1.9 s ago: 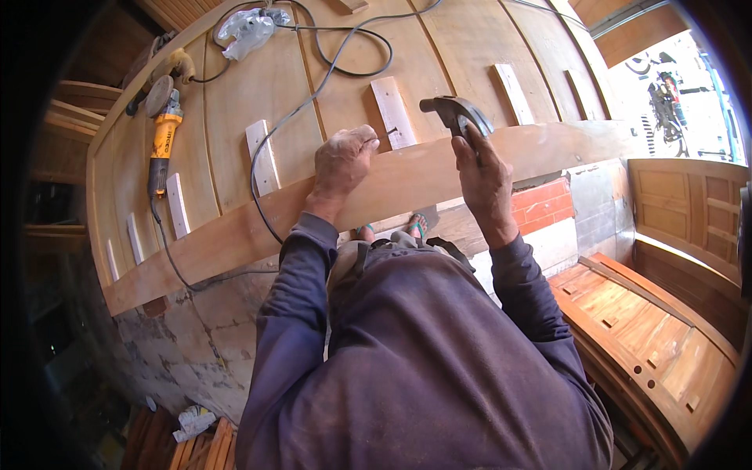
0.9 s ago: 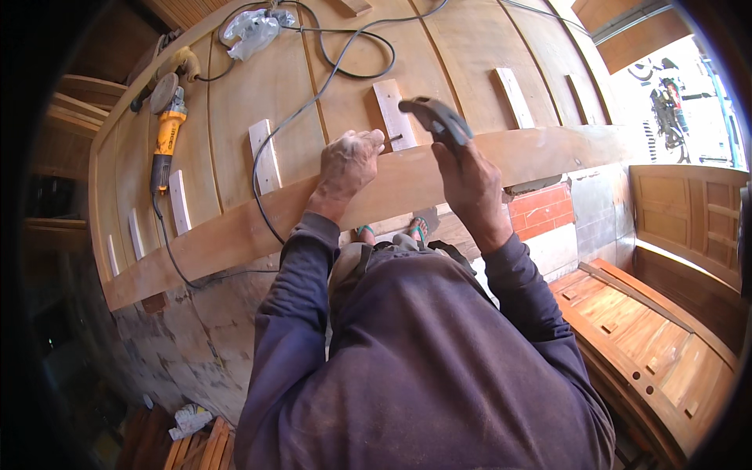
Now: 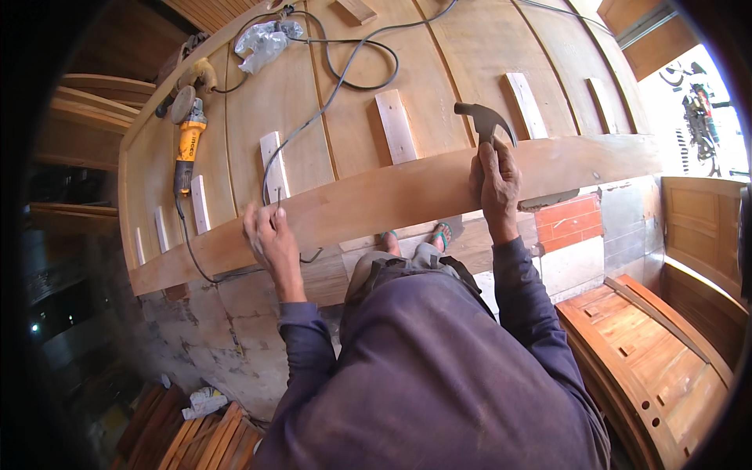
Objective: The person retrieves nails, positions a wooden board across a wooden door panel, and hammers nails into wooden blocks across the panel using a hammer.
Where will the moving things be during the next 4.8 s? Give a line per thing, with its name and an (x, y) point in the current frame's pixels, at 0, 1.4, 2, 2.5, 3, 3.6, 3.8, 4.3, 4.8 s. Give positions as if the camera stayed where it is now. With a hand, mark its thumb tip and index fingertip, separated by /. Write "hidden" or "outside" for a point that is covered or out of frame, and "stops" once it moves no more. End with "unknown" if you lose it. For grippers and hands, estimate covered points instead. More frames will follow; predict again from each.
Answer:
claw hammer: (485, 125) (523, 125) (463, 170) (406, 189) (366, 164) (362, 164) (322, 155) (279, 145) (281, 137)
long dark nail: (278, 197) hidden (396, 147) (268, 158) (273, 154) stops
black power cord: (266, 182) (439, 166) (433, 152) stops
left hand: (280, 209)/(275, 209) (433, 223)/(428, 216) (383, 154)/(377, 154) (266, 170)/(266, 171) stops
right hand: (486, 146)/(479, 140) (518, 145)/(508, 146) (454, 196)/(458, 183) (404, 214)/(411, 194) (366, 186)/(373, 172) (362, 185)/(369, 171) (325, 178)/(332, 165) (285, 164)/(290, 153) (291, 156)/(290, 139)

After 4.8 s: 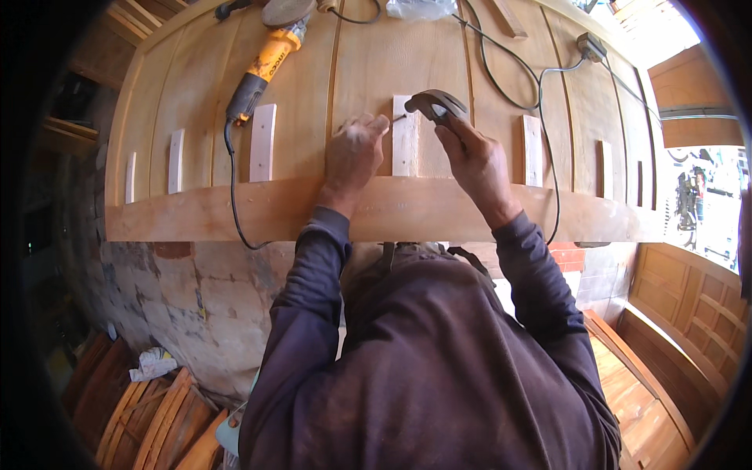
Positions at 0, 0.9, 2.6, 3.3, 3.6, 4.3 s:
claw hammer: (438, 109) (441, 110) (469, 137) (427, 117) (428, 115) (520, 144)
long dark nail: (397, 119) (398, 119) (397, 119) (397, 121) (397, 121) (381, 107)
right hand: (443, 136)/(446, 117) (443, 135)/(447, 125) (472, 160)/(471, 147) (433, 140)/(438, 127) (435, 139)/(438, 124) (514, 165)/(511, 153)

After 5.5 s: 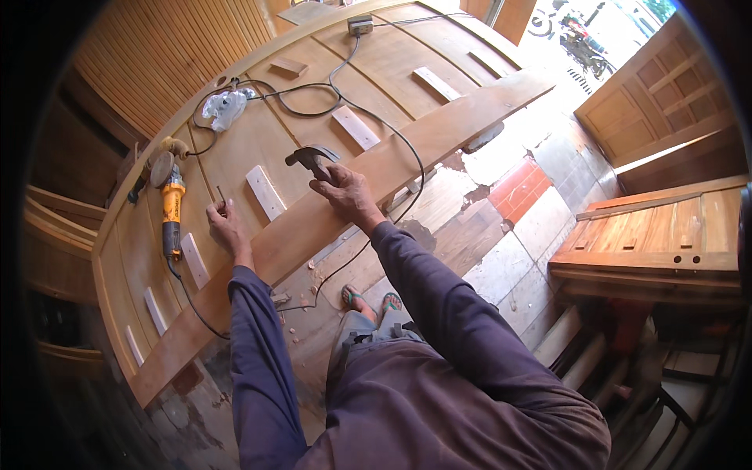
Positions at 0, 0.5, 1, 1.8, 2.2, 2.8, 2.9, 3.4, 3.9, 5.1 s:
claw hammer: (315, 162) (315, 159) (321, 158) (312, 170) (321, 169) (354, 141) (357, 141) (356, 140) (357, 152) (338, 159)
long dark nail: (221, 195) (216, 207) (223, 205) (213, 217) (211, 216) (261, 221) (271, 223) (266, 214) (263, 214) (273, 215)
left hand: (227, 200)/(222, 206) (224, 212)/(222, 212) (227, 212)/(231, 211) (219, 222)/(224, 222) (222, 220)/(224, 220) (252, 230)/(250, 227) (262, 235)/(259, 230) (262, 225)/(260, 221) (258, 222)/(256, 221) (266, 224)/(263, 222)
right hand: (312, 184)/(318, 179) (313, 180)/(320, 181) (317, 178)/(325, 182) (313, 191)/(320, 186) (323, 190)/(327, 186) (355, 164)/(354, 160) (357, 163)/(357, 158) (358, 160)/(357, 157) (361, 174)/(359, 169) (339, 181)/(340, 177)

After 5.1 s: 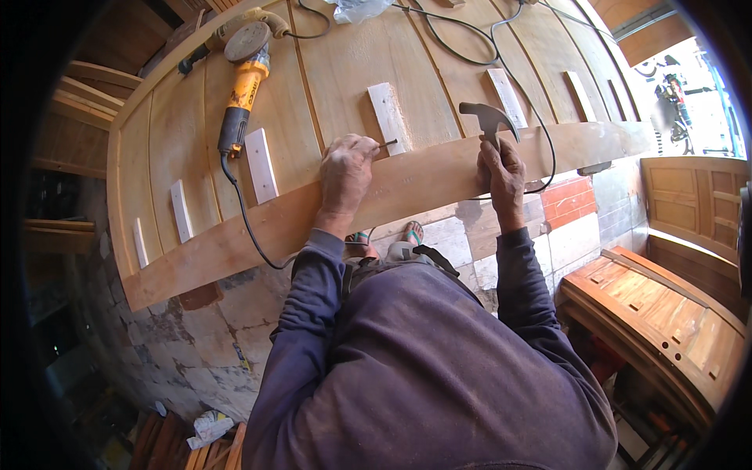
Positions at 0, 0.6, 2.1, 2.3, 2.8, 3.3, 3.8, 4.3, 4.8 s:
claw hammer: (490, 123) (421, 140) (446, 126) (450, 129) (435, 133) (420, 141) (438, 123) (439, 135) (418, 145)
right hand: (483, 146)/(481, 140) (425, 161)/(432, 153) (443, 154)/(449, 138) (448, 154)/(457, 137) (435, 155)/(441, 146) (426, 163)/(431, 153) (436, 149)/(442, 137) (440, 158)/(448, 145) (424, 167)/(430, 155)

